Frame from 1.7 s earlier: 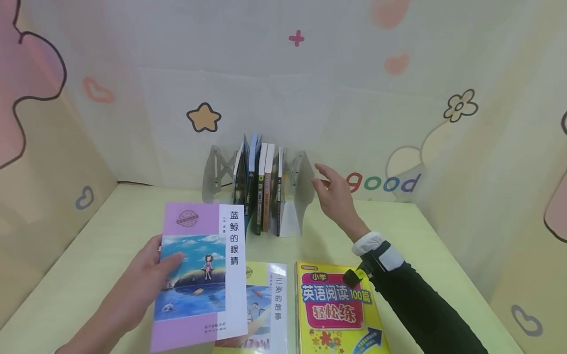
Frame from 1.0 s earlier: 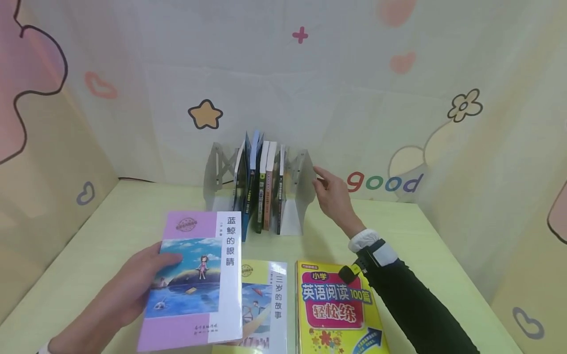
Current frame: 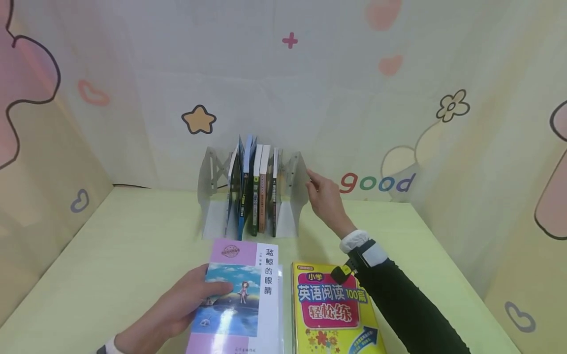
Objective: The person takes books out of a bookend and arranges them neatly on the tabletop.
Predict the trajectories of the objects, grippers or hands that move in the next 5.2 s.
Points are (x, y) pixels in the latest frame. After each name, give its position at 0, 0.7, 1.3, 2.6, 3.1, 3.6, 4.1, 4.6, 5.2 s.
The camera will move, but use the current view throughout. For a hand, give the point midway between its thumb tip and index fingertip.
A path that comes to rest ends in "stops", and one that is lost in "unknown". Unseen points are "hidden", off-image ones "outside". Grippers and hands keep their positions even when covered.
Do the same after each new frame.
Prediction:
purple book with blue whale cover: (237, 298) (247, 303) (245, 306) stops
left hand: (239, 270) (242, 277) (236, 283) (236, 288) (235, 291) (232, 288) (227, 235) (232, 178) (237, 163)

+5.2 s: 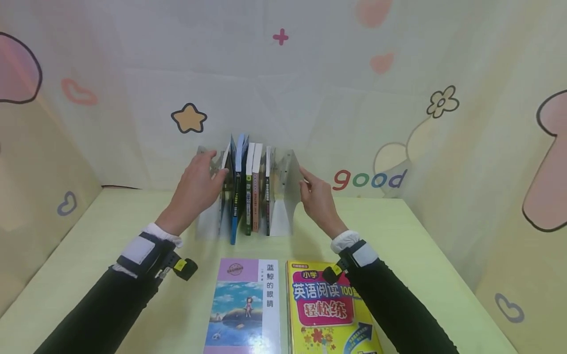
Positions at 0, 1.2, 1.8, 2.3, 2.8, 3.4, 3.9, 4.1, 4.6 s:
light blue cartoon book with red title banner: (223, 190) (221, 187) (221, 188) (220, 194) (214, 196) (211, 203) (206, 208) (201, 211) (183, 222)
left hand: (229, 162) (228, 174) (228, 182) (224, 195) (218, 206) (209, 221) (200, 224) (194, 225) (171, 237)

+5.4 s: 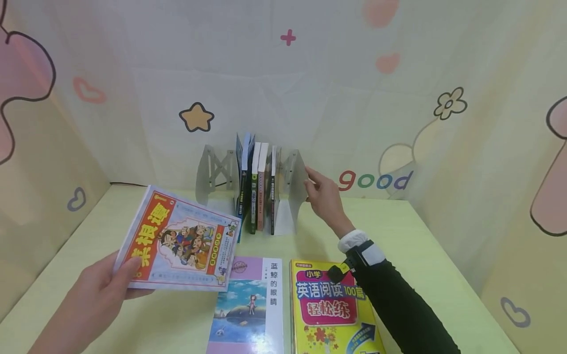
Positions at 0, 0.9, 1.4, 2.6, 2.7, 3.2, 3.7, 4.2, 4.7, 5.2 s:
light blue cartoon book with red title banner: (182, 242) (211, 255) (225, 257) (249, 261) (251, 262) (257, 268) (260, 272) (260, 263) (244, 272) (234, 280)
left hand: (160, 249) (183, 259) (200, 258) (228, 252) (230, 251) (236, 252) (229, 244) (204, 241) (216, 248) (222, 253)
right hand: (307, 175) (318, 181) (314, 193) (281, 234) (280, 237) (278, 249) (282, 249) (283, 239) (269, 249) (261, 258)

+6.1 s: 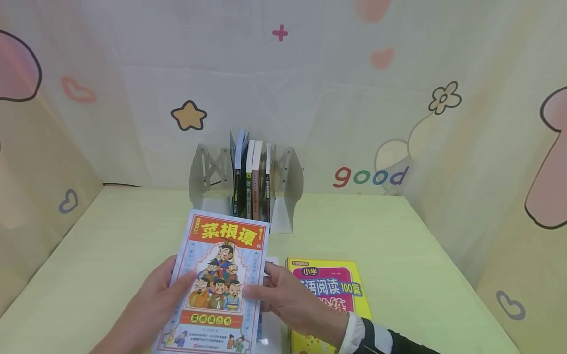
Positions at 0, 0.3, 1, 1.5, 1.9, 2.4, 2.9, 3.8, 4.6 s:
light blue cartoon book with red title banner: (217, 284) (204, 285) (169, 292) (146, 298) (144, 297) (154, 295) (154, 299) (154, 303) (157, 305)
left hand: (205, 254) (193, 255) (159, 264) (138, 273) (137, 271) (151, 270) (154, 270) (150, 282) (146, 290)
right hand: (249, 266) (255, 266) (289, 215) (304, 184) (304, 175) stops

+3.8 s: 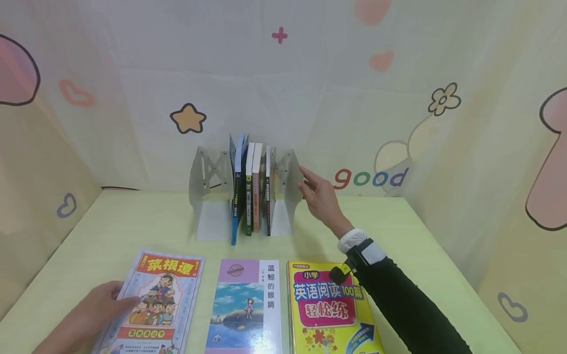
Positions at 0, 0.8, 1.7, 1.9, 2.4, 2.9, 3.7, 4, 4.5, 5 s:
left hand: (150, 286) (146, 295) (146, 293) (150, 272) (173, 214) (199, 175) (204, 169) (204, 170) (207, 181) (206, 183)

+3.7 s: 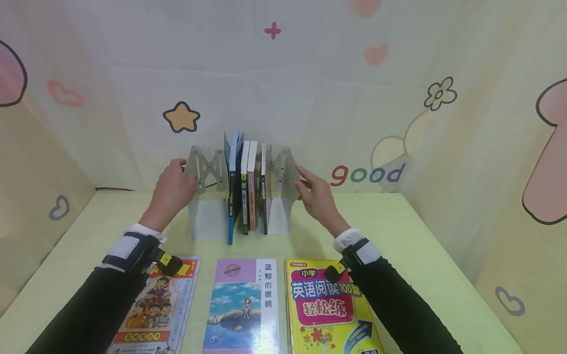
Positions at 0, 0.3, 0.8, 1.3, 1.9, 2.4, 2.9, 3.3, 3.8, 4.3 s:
black paperback book: (264, 190) (264, 190) (264, 190) (264, 190) (264, 190) (264, 190) (263, 191) (266, 191) (268, 194) (280, 198)
left hand: (199, 169) (199, 170) (202, 180) stops
right hand: (298, 175) (298, 175) (298, 173) (294, 165) (276, 156) (263, 156) (265, 161) (270, 164) (276, 171) (290, 178)

